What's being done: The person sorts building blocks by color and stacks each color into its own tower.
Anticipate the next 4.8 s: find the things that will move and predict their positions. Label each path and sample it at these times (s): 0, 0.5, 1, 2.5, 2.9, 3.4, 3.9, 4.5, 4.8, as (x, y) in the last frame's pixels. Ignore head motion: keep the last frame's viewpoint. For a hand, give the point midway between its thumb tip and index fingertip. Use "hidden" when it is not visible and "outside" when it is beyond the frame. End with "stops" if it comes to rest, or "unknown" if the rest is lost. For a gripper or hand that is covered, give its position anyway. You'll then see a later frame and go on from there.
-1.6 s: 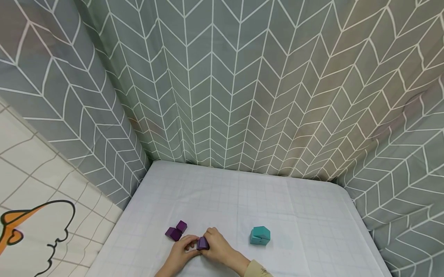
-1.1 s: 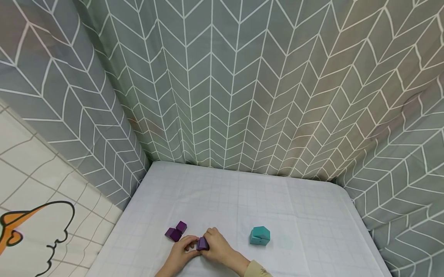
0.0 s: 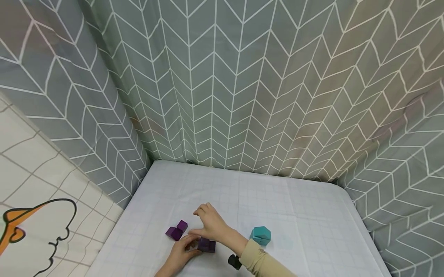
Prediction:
dark purple cube block: (182, 225) (182, 225) hidden (179, 228) (182, 216) (202, 213) (215, 225) (214, 241) (212, 242)
right hand: (189, 226) (173, 216) (174, 224) (180, 233) (181, 220) (201, 217) (213, 230) (212, 247) (210, 248)

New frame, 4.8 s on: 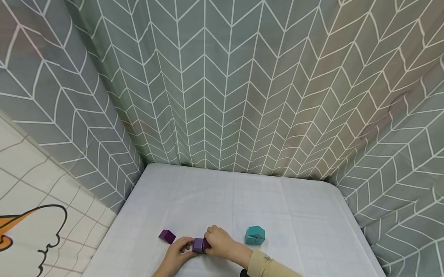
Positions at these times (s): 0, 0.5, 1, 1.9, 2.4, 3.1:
right hand: (205, 249) (203, 251) (203, 252) (200, 251) (194, 230) (164, 228)

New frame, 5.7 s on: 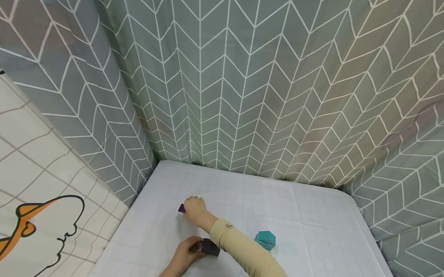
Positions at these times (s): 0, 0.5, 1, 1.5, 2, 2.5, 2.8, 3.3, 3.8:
dark purple triangular block: (183, 209) (196, 204) (204, 213) (210, 228) (211, 240) stops
right hand: (183, 214) (197, 209) (205, 218) (212, 234) (212, 244) (212, 246) stops

